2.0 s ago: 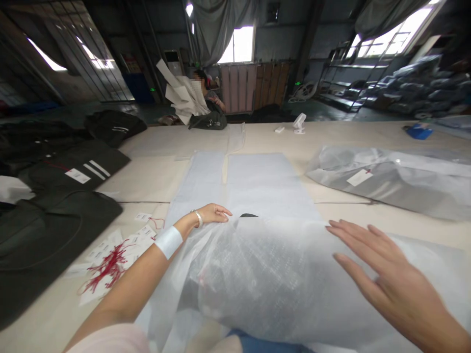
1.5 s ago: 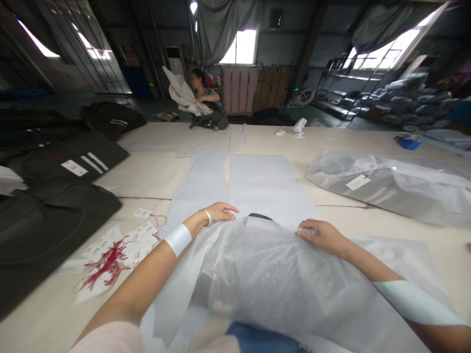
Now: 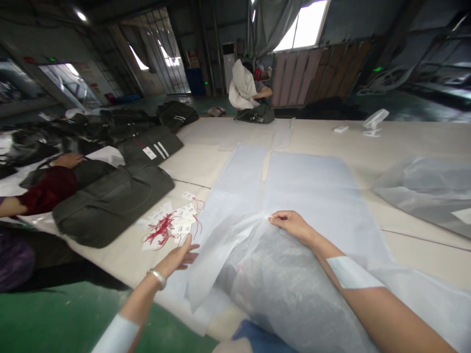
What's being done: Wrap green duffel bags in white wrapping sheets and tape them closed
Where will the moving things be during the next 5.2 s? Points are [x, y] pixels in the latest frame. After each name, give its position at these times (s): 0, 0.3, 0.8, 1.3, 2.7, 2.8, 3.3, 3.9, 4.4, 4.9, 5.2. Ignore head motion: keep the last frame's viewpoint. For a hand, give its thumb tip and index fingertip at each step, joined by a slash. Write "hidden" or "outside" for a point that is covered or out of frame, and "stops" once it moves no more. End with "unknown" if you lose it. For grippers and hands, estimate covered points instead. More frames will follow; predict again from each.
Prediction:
white wrapping sheet: [280, 265] [278, 273] [269, 272] [298, 293] [350, 326] [334, 308] [276, 238] [253, 234] [263, 216] [289, 255] [302, 305]
left hand: [192, 233]/[199, 244] [198, 250]/[194, 233] [194, 212]/[192, 201] [268, 248]/[275, 241] [269, 243]/[271, 237] stops
right hand: [269, 219]/[270, 222] [269, 221]/[269, 223] [269, 222]/[268, 223] [267, 226]/[267, 230] [394, 268]/[394, 274] [392, 258]/[389, 259] [282, 188]/[280, 189] [268, 184]/[269, 182] [272, 173]/[270, 175] [276, 181]/[274, 181] [265, 230]/[263, 228]

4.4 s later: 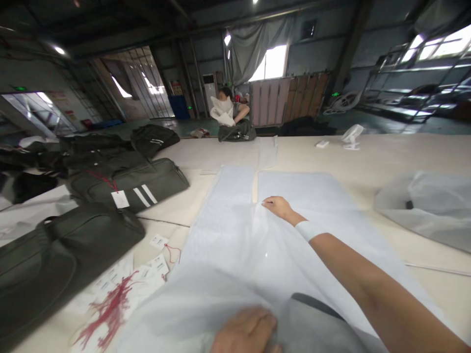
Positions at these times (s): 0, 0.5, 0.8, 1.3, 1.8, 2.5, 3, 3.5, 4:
white wrapping sheet: [261, 279] outside hidden hidden outside outside hidden hidden hidden
left hand: [276, 351]/[278, 324] outside outside outside [239, 292]/[242, 282] outside outside outside outside
right hand: [264, 204]/[263, 206] [279, 245]/[275, 241] outside outside outside outside outside outside outside

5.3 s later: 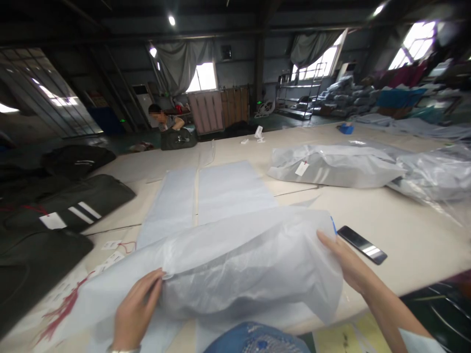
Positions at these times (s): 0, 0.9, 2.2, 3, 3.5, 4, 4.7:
white wrapping sheet: [243, 255] [229, 261] [226, 260] [232, 260] hidden hidden [211, 263]

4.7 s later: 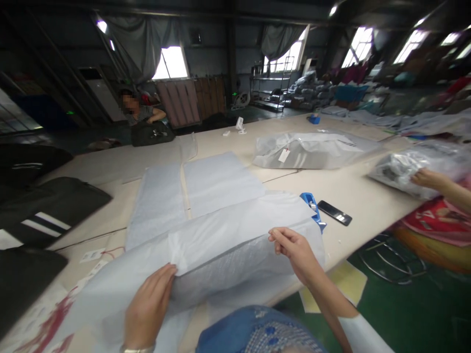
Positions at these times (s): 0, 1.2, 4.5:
white wrapping sheet: [221, 247] [204, 252] [228, 253]
right hand: [275, 231]/[271, 235] [257, 242]/[263, 250] unknown

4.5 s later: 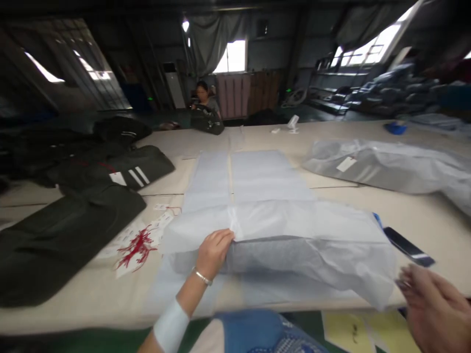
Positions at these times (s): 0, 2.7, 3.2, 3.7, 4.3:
white wrapping sheet: [283, 237] hidden [308, 230] [290, 240] [269, 243]

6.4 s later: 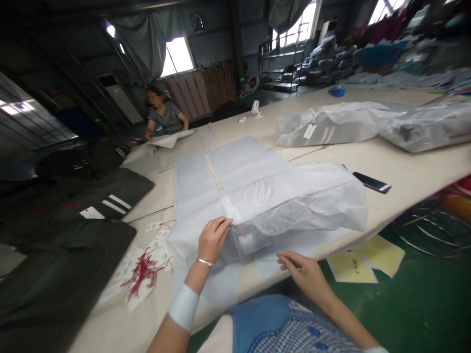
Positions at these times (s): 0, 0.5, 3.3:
white wrapping sheet: [283, 206] [283, 202] [296, 151]
left hand: [228, 229]/[232, 220] [209, 230]/[197, 221] [233, 245]/[218, 240]
right hand: [282, 258]/[278, 257] [326, 191]/[329, 179] unknown

